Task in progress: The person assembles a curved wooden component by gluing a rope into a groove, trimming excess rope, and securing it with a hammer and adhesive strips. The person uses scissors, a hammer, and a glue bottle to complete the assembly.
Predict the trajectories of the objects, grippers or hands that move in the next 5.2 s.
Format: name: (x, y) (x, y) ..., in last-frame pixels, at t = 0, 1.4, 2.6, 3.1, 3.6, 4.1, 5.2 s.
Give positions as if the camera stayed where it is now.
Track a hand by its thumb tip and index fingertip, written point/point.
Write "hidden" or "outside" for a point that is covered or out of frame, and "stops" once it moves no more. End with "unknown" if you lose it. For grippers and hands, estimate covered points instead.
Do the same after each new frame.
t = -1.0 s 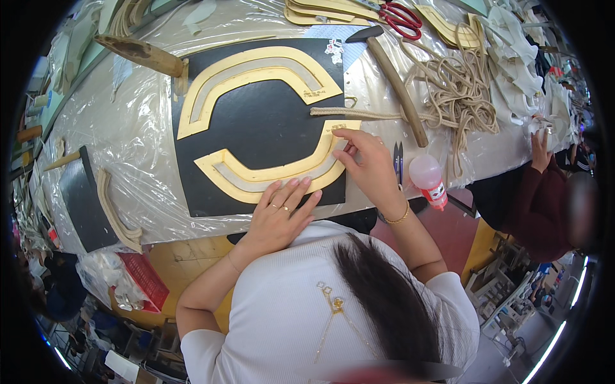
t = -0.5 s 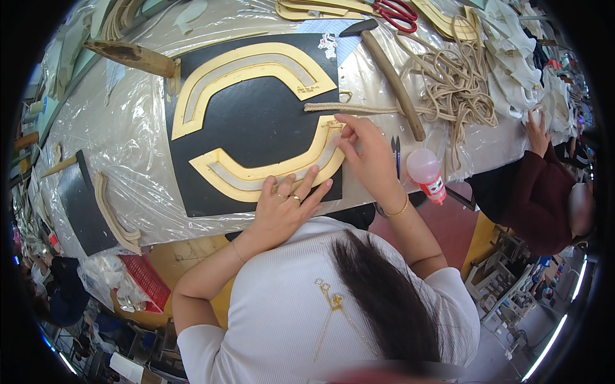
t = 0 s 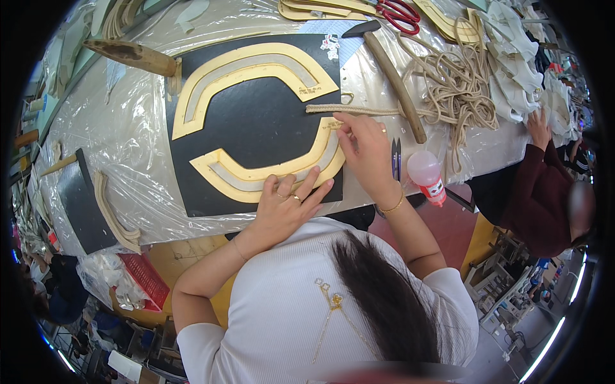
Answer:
long beige rope: (455, 88) (483, 96) (503, 113) (518, 110) (507, 97) (536, 68) (405, 81)
hammer with long wooden handle: (394, 78) (394, 78) (398, 66) (392, 73) stops
left hand: (316, 206)/(330, 183) (377, 133)/(395, 93) (358, 45)/(372, 40) (410, 19)/(407, 10) unknown
right hand: (341, 133)/(338, 116) (520, 124)/(518, 106) unknown

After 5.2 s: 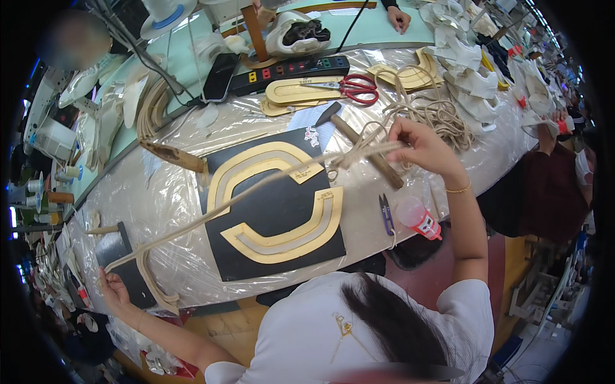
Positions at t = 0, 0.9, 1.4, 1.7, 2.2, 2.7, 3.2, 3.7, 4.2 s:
long beige rope: (370, 146) (417, 130) (421, 136) (425, 132) (420, 131) (411, 134) (414, 136) (413, 133) (405, 137)
left hand: (99, 271)/(101, 266) (222, 214)/(227, 198) (278, 218)/(266, 175) (362, 206)/(361, 191) (305, 228)/(304, 226) (272, 226)/(271, 231) (303, 217)/(299, 218) (298, 252)/(297, 257) (272, 247)/(271, 254)
right hand: (387, 157)/(386, 147) (430, 150)/(432, 152) (341, 204)/(346, 201) (360, 202)/(363, 201) (392, 200)/(396, 193) (445, 142)/(448, 149) (304, 222)/(307, 214) (381, 228)/(388, 215) (432, 177)/(437, 175)

